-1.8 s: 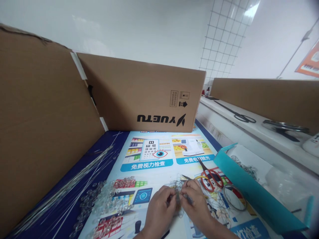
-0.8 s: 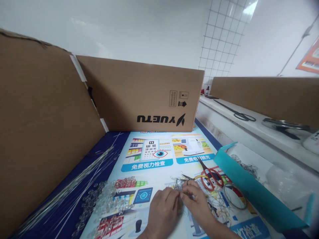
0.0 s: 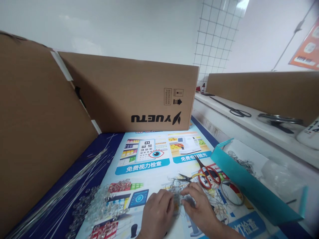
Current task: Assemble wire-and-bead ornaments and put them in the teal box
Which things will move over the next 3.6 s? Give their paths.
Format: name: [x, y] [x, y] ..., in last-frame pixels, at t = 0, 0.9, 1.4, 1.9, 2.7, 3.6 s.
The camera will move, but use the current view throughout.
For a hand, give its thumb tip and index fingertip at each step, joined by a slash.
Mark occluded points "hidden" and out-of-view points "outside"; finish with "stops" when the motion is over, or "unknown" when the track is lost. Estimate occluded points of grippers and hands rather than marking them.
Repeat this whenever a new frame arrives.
left hand: [170, 198]/[174, 199] [172, 199]/[175, 198] [173, 200]/[175, 204] [176, 203]/[178, 206] [172, 205]/[177, 205] [170, 207]/[176, 208]
right hand: [188, 202]/[183, 196] [188, 201]/[183, 199] [187, 199]/[184, 203] [188, 202]/[185, 201] [186, 201]/[183, 204] [186, 201]/[183, 204]

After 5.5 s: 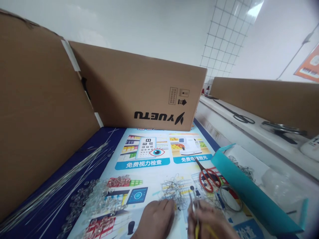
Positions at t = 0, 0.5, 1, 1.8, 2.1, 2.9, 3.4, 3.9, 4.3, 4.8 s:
yellow-handled pliers: [195, 211] [193, 216] [190, 220] [187, 214] [187, 213] [186, 214] [187, 213] [185, 211] stops
left hand: [169, 207]/[172, 211] [170, 207]/[173, 212] [171, 209]/[173, 216] [172, 212]/[175, 217] [172, 212]/[176, 216] [172, 213]/[176, 216] [171, 210]/[173, 217] [173, 212]/[174, 220] [173, 214]/[175, 221] [174, 214]/[175, 221]

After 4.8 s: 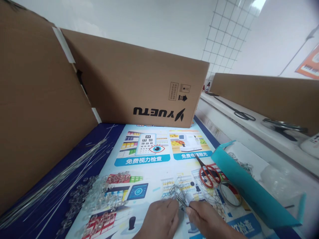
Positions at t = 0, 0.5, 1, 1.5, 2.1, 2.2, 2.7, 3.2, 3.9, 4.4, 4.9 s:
wire-and-bead ornament: [176, 193] [175, 191] [176, 191] [176, 189] [177, 190] [176, 190] [176, 190] [176, 188] stops
yellow-handled pliers: [185, 206] [196, 203] [199, 183] stops
left hand: [175, 210]/[176, 217] [174, 207]/[178, 208] [172, 205]/[179, 200] [173, 205]/[179, 204] [168, 200]/[174, 195] [167, 200]/[174, 193] [169, 196]/[174, 191] [169, 197]/[174, 191] [169, 196]/[174, 190] [167, 194]/[172, 191] [166, 195]/[173, 188]
right hand: [187, 207]/[195, 220] [199, 207]/[207, 215] [199, 182]/[197, 178] [184, 196]/[185, 201] [184, 192]/[189, 200] [184, 192]/[188, 200] [190, 196]/[185, 191] [207, 209]/[203, 210] [183, 193]/[177, 186] [184, 190]/[181, 195] [184, 190]/[183, 194]

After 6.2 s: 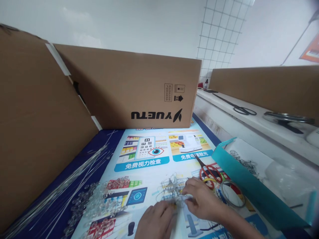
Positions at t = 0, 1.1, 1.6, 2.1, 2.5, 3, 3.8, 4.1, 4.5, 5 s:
wire-and-bead ornament: [172, 189] [172, 194] [171, 196] [173, 195] [172, 195] [170, 193] stops
looped wire frame: hidden hidden hidden [178, 211] [174, 213] [172, 212] [174, 214] stops
left hand: [168, 216]/[172, 215] [159, 202]/[166, 201] [157, 200]/[163, 196] [163, 220]/[169, 218] [164, 207]/[163, 219] [162, 201]/[159, 220] [159, 217]/[168, 218] [161, 220]/[170, 218] [162, 216]/[171, 206] [160, 213]/[163, 195]
right hand: [190, 201]/[184, 197] [178, 216]/[177, 220] [184, 200]/[180, 203] [184, 196]/[182, 192] [185, 195]/[183, 196] [184, 208]/[175, 204] [178, 200]/[177, 204] [178, 197]/[178, 200] [178, 195]/[179, 198] [177, 194]/[179, 198]

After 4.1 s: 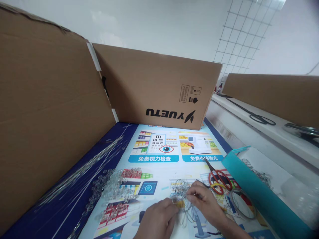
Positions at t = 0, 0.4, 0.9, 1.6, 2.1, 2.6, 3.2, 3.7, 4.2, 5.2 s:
wire-and-bead ornament: [181, 190] [178, 191] [180, 192] [184, 190] [186, 192] [186, 193] [187, 190] [188, 191] stops
left hand: [171, 215]/[180, 215] [173, 212]/[181, 203] [170, 208]/[175, 191] [171, 206]/[175, 210] [171, 206]/[179, 203] [172, 204]/[174, 209] [172, 201]/[173, 202] [172, 199]/[173, 200] [171, 203]/[174, 205] [171, 203]/[175, 203]
right hand: [189, 196]/[188, 199] [189, 194]/[189, 198] [189, 193]/[190, 198] [189, 193]/[190, 197] [189, 193]/[191, 196] [188, 193]/[189, 195] [188, 193]/[188, 195] [188, 192]/[187, 194] stops

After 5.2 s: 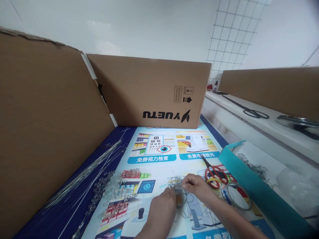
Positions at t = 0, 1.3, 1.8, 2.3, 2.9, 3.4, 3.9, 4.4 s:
wire-and-bead ornament: [176, 185] [175, 184] [172, 184] [169, 179] stops
looped wire frame: [182, 206] [181, 210] [180, 212] [180, 213] [178, 216] [176, 214] stops
left hand: [168, 198]/[172, 199] [169, 211]/[177, 209] [167, 213]/[174, 212] [169, 210]/[174, 212] [167, 209]/[175, 210] [168, 204]/[172, 210] [167, 207]/[171, 210] [164, 210]/[170, 209]
right hand: [183, 185]/[184, 188] [184, 185]/[185, 188] [184, 191]/[182, 192] [190, 204]/[188, 202] [184, 210]/[180, 202] [187, 212]/[185, 214] [183, 212]/[182, 215] [184, 211]/[185, 218]

